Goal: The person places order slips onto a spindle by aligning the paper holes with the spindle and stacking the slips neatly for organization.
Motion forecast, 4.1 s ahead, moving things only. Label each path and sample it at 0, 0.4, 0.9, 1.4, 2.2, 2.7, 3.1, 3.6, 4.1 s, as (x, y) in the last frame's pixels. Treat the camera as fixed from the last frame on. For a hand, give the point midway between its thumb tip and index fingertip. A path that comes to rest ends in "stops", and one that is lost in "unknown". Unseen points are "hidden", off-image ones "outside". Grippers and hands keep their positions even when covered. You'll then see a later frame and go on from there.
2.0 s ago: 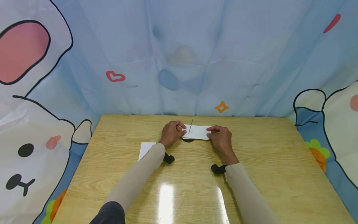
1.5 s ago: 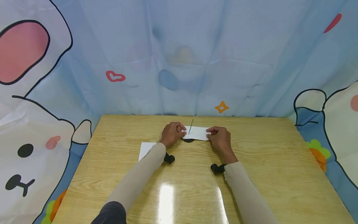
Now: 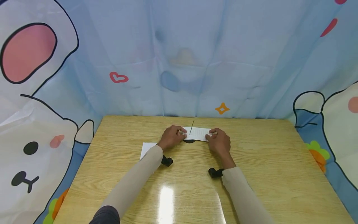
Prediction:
left hand: (196, 134) (193, 133) (185, 135) (176, 140) (165, 142) (164, 145) stops
right hand: (217, 133) (215, 130) (207, 133) (190, 142) (168, 156) (162, 163) stops

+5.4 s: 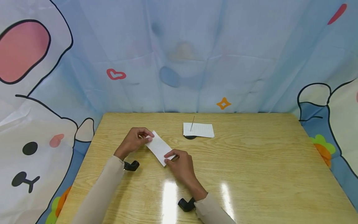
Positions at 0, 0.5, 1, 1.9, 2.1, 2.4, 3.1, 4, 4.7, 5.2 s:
white paper order slip: (160, 148) (167, 141) (176, 135) (191, 122) (193, 120) (198, 118) (203, 112) (204, 112) (203, 113) (202, 115)
left hand: (164, 137) (168, 136) (175, 132) (187, 121) (190, 119) (194, 116) (200, 111) (202, 111) (201, 112) (201, 114)
right hand: (175, 157) (189, 144) (199, 136) (214, 123) (217, 120) (221, 118) (227, 113) (226, 113) (224, 115) (223, 118)

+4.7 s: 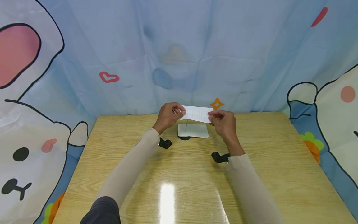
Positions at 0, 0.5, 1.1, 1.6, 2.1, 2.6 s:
white paper order slip: (196, 114) (196, 115) (195, 123) (194, 126) (195, 128) (193, 130)
left hand: (195, 113) (195, 114) (193, 121) (194, 123) (194, 126) (193, 128)
right hand: (218, 115) (217, 118) (215, 124) (214, 126) (214, 128) (213, 130)

